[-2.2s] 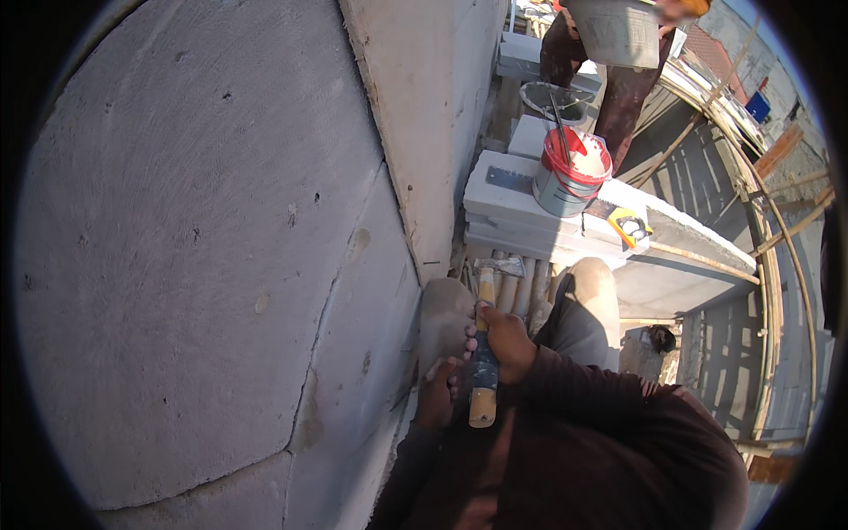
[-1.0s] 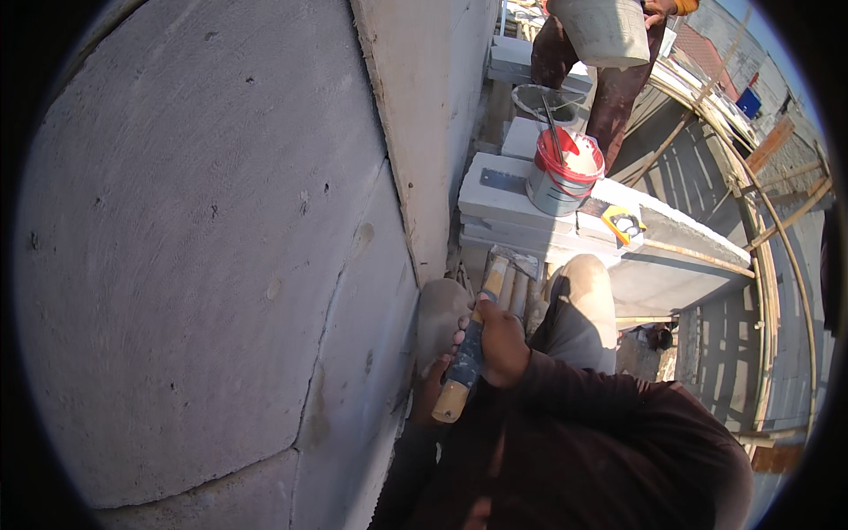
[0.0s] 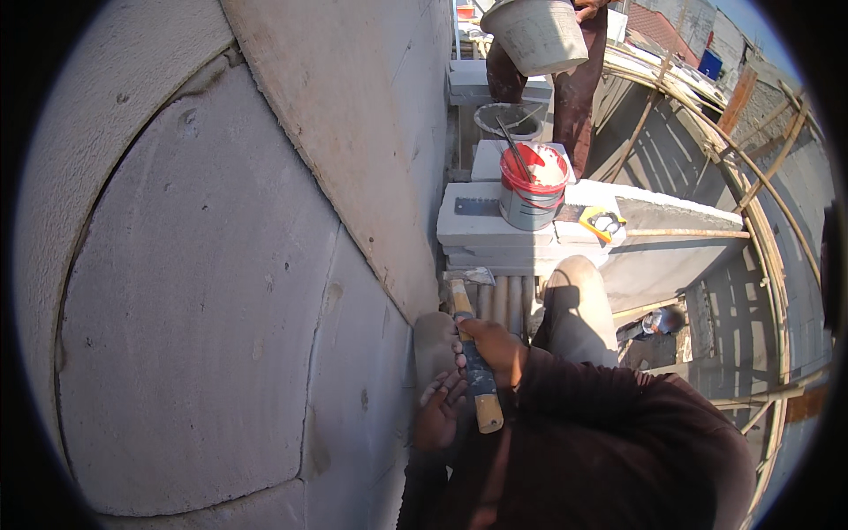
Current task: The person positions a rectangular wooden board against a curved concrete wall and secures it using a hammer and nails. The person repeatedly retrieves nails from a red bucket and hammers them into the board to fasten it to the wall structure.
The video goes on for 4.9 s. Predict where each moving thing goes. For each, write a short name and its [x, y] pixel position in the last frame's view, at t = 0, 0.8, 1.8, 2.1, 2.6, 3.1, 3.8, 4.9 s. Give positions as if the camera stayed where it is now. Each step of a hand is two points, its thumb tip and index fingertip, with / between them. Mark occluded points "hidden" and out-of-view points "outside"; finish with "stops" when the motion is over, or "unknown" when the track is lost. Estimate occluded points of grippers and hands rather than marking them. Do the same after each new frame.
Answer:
wooden-handled hatchet hammer: [472, 342] [508, 332] [461, 253] [469, 247] [457, 256] [431, 257] [433, 265] [486, 327]
steel nail: hidden [439, 291] [414, 239] [412, 242] hidden hidden hidden hidden
left hand: [442, 386]/[445, 375] [432, 300]/[436, 295] [407, 239]/[411, 235] [400, 244]/[406, 236] [405, 245]/[413, 265] unknown
right hand: [460, 322]/[454, 335] [501, 325]/[498, 331] [463, 270]/[467, 260] [464, 263]/[467, 253] [457, 277]/[463, 272] [436, 275]/[442, 276] [434, 276]/[440, 279] [475, 337]/[468, 334]

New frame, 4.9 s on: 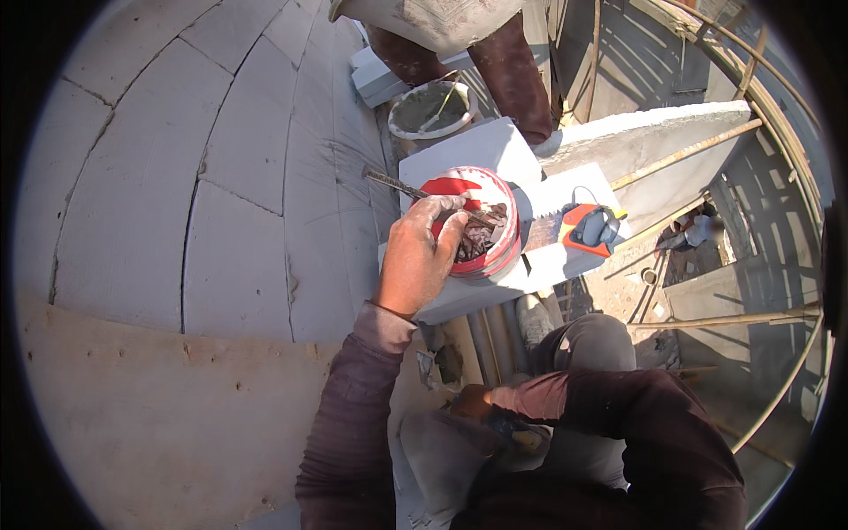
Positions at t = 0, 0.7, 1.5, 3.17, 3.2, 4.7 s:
wooden-handled hatchet hammer: [474, 404] [439, 409] [445, 409] [451, 385] [451, 383] [447, 453]
small bunch of steel nails: hidden hidden hidden [454, 429] [455, 429] [431, 414]
left hand: [458, 224]/[453, 212] [473, 229]/[472, 224] [476, 229]/[478, 223] [444, 419]/[445, 419] [443, 420]/[445, 420] [409, 409]/[416, 400]
right hand: [463, 423]/[457, 417] [440, 432]/[452, 422] [449, 432]/[461, 413] [444, 401]/[447, 397] [443, 399]/[447, 395] [429, 445]/[432, 445]

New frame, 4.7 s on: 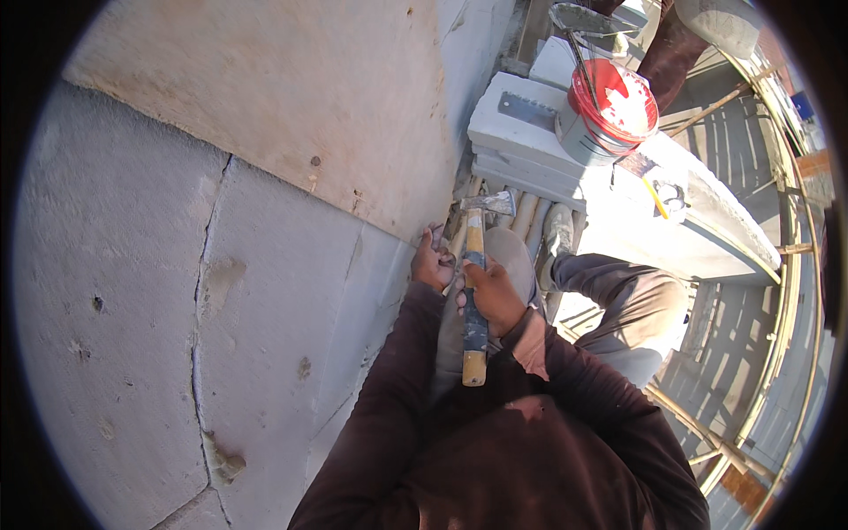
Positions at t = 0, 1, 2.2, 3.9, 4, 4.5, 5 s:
wooden-handled hatchet hammer: [476, 281] [458, 275] [476, 254] [492, 257] [465, 265] [450, 286] [448, 296]
left hand: [424, 229]/[434, 225] [423, 226]/[439, 219] [425, 301]/[429, 307] [422, 313]/[428, 317] [422, 314]/[425, 316] [430, 318]/[430, 333] [418, 318]/[422, 323]
right hand: [464, 261]/[462, 265] [450, 261]/[454, 265] [466, 248]/[475, 250] [484, 247]/[481, 256] [460, 260]/[466, 265] [440, 275]/[449, 279] [431, 293]/[435, 298]

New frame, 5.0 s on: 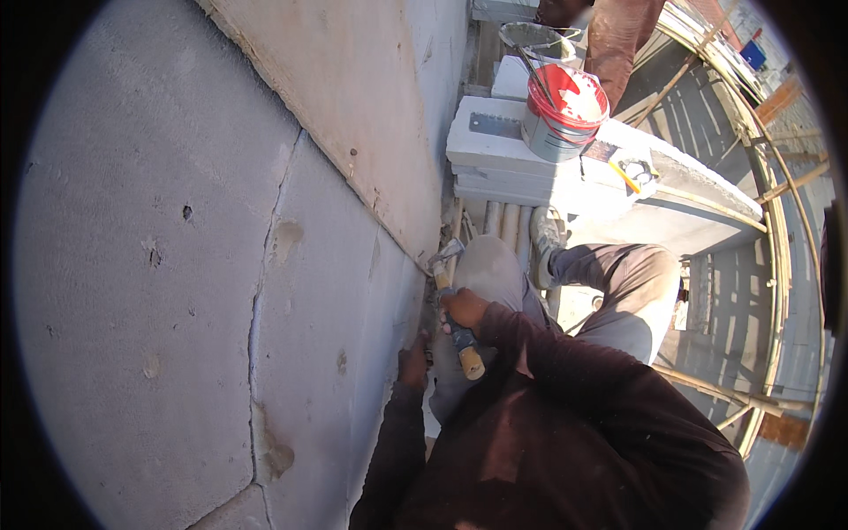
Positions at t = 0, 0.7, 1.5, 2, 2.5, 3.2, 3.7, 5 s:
wooden-handled hatchet hammer: [452, 305] [448, 300] [485, 288] [528, 286] [520, 267] [529, 194] [480, 196] [475, 228]
small bunch of steel nails: hidden hidden hidden hidden [485, 256] [447, 207] [441, 201] [437, 195]
left hand: [427, 333]/[432, 338] [433, 334]/[440, 341] [418, 337]/[417, 330] [423, 296]/[427, 291] [469, 240]/[478, 236] [438, 193]/[445, 193] [431, 194]/[436, 191] [427, 191]/[429, 186]
right hand: [436, 305]/[441, 310] [437, 291]/[435, 300] [472, 279]/[466, 292] [514, 280]/[507, 285] [512, 275]/[506, 274] [547, 221]/[552, 209] [480, 215]/[485, 208] [472, 227]/[480, 224]

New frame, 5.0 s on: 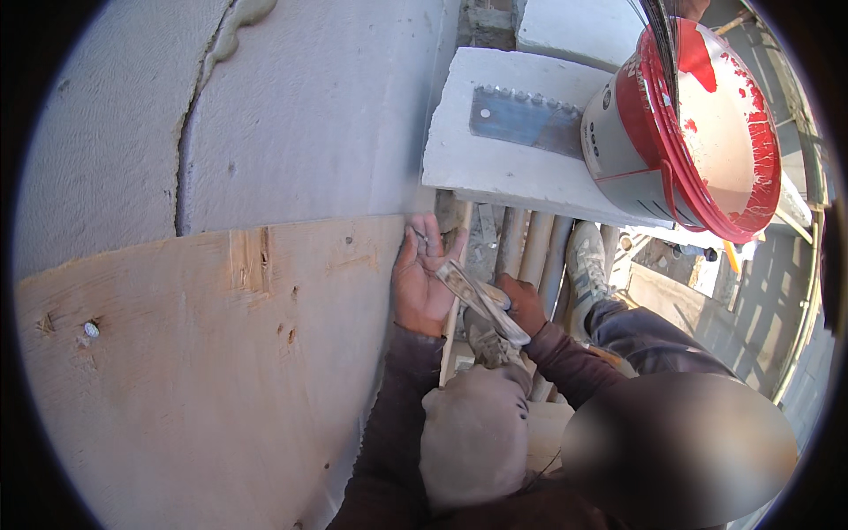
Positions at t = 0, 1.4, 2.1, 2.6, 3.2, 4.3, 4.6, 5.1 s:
wooden-handled hatchet hammer: [482, 302] [479, 310] [446, 262] [470, 286] [468, 254] [494, 355] [508, 350] [519, 334]
left hand: [403, 235]/[408, 220] [402, 322]/[366, 291] [397, 315]/[369, 282] [397, 318]/[368, 284] [396, 308]/[375, 280] [625, 113]/[614, 106] [647, 117]/[635, 107] [701, 127]/[683, 106]
right hand: [478, 306]/[492, 288] [478, 309]/[483, 292] [453, 286]/[467, 278] [460, 286]/[465, 270] [474, 276]/[487, 282] [525, 378]/[520, 364] [527, 382]/[525, 369] [538, 354]/[533, 346]

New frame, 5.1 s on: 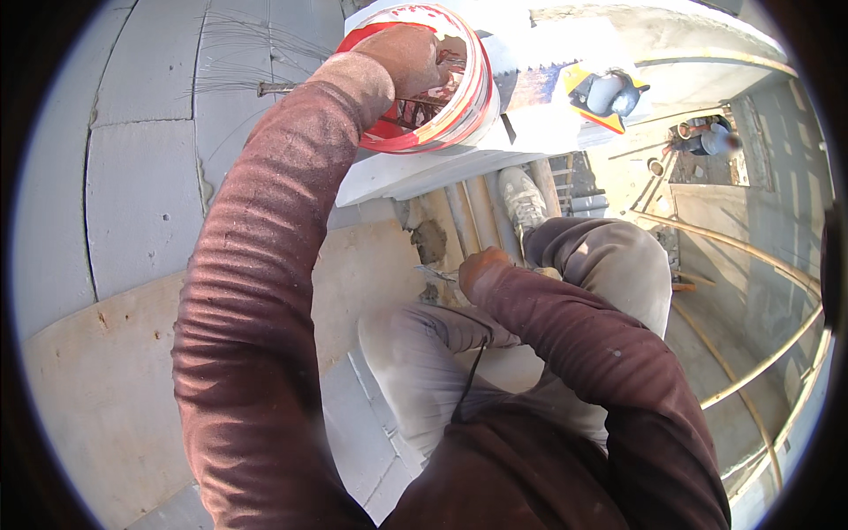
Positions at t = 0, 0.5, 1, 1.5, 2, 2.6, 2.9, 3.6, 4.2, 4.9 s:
wooden-handled hatchet hammer: [457, 276] [462, 263] [511, 255] [490, 256] [454, 268] [469, 271] [484, 274] [473, 274] [449, 286] [458, 291]
long steel nail: hidden [282, 252] [431, 320] [453, 303] [440, 290] [447, 282] [444, 294] [440, 293] [441, 289] [436, 284]
left hand: [436, 67]/[425, 63] [290, 270]/[306, 253] [434, 315]/[442, 312] [444, 300]/[447, 298] [431, 288]/[434, 287] [436, 285]/[440, 283] [438, 292]/[442, 293] [439, 289]/[443, 291] [435, 290]/[442, 289] [427, 285]/[434, 281]
right hand: [477, 287]/[478, 283] [502, 279]/[506, 269] [532, 280]/[547, 259] [500, 285]/[521, 267] [442, 279]/[463, 283] [455, 265]/[460, 272] [471, 279]/[480, 281] [458, 273]/[466, 276] [434, 279]/[438, 285] [445, 287]/[450, 291]

